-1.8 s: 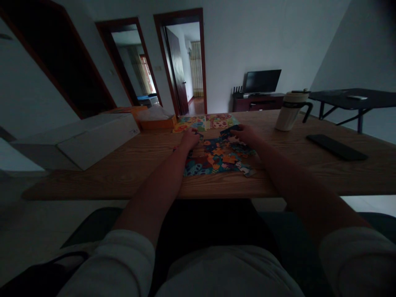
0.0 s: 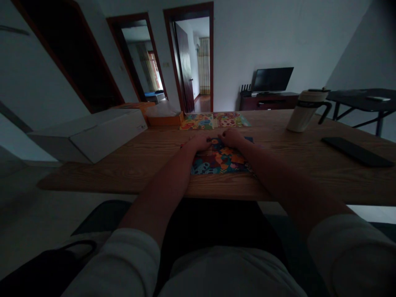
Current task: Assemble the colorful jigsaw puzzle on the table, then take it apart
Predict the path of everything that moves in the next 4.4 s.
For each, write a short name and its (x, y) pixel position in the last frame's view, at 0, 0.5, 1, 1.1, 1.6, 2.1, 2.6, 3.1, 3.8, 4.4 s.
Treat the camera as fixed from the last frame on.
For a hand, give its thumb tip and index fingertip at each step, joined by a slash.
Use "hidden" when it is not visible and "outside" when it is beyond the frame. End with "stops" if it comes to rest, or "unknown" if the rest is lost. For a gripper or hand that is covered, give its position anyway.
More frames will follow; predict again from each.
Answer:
colorful jigsaw puzzle section: (218, 157) (218, 158) (218, 159) (218, 159) (218, 159) (218, 159) (218, 159) (217, 156) (216, 154) (218, 145)
left hand: (214, 143)/(213, 142) (217, 142)/(215, 142) (218, 142)/(215, 143) (218, 142)/(214, 143) (221, 149)/(218, 140) (219, 149)/(214, 143) (218, 146)/(217, 144) (217, 137)/(217, 137) (217, 130)/(215, 131) (219, 136)/(218, 132)
right hand: (217, 134)/(222, 138) (219, 132)/(222, 137) (220, 135)/(223, 137) (221, 132)/(224, 136) (230, 131)/(230, 130) (220, 136)/(222, 140) (221, 136)/(221, 139) (222, 136)/(222, 140) (218, 150)/(213, 147) (222, 136)/(221, 134)

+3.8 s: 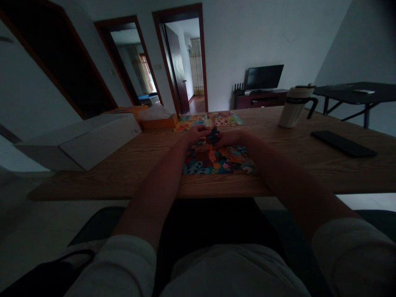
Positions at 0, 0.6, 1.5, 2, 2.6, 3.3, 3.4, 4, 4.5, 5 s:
colorful jigsaw puzzle section: (212, 155) (213, 146) (219, 127) (218, 128) (218, 133) (218, 136) stops
left hand: (211, 131)/(209, 132) (213, 137)/(212, 133) (213, 122)/(207, 109) (219, 129)/(217, 120) (218, 131)/(217, 126) (219, 133)/(217, 128) (219, 134)/(218, 129) (219, 134)/(218, 129) (219, 134)/(217, 129) (217, 126)/(213, 122)
right hand: (213, 151)/(208, 148) (216, 137)/(215, 135) (229, 110)/(227, 109) (220, 120)/(220, 120) (219, 122)/(220, 124) (221, 122)/(223, 122) (220, 123)/(222, 122) (219, 125)/(222, 123) (222, 121)/(222, 123) (223, 126)/(222, 126)

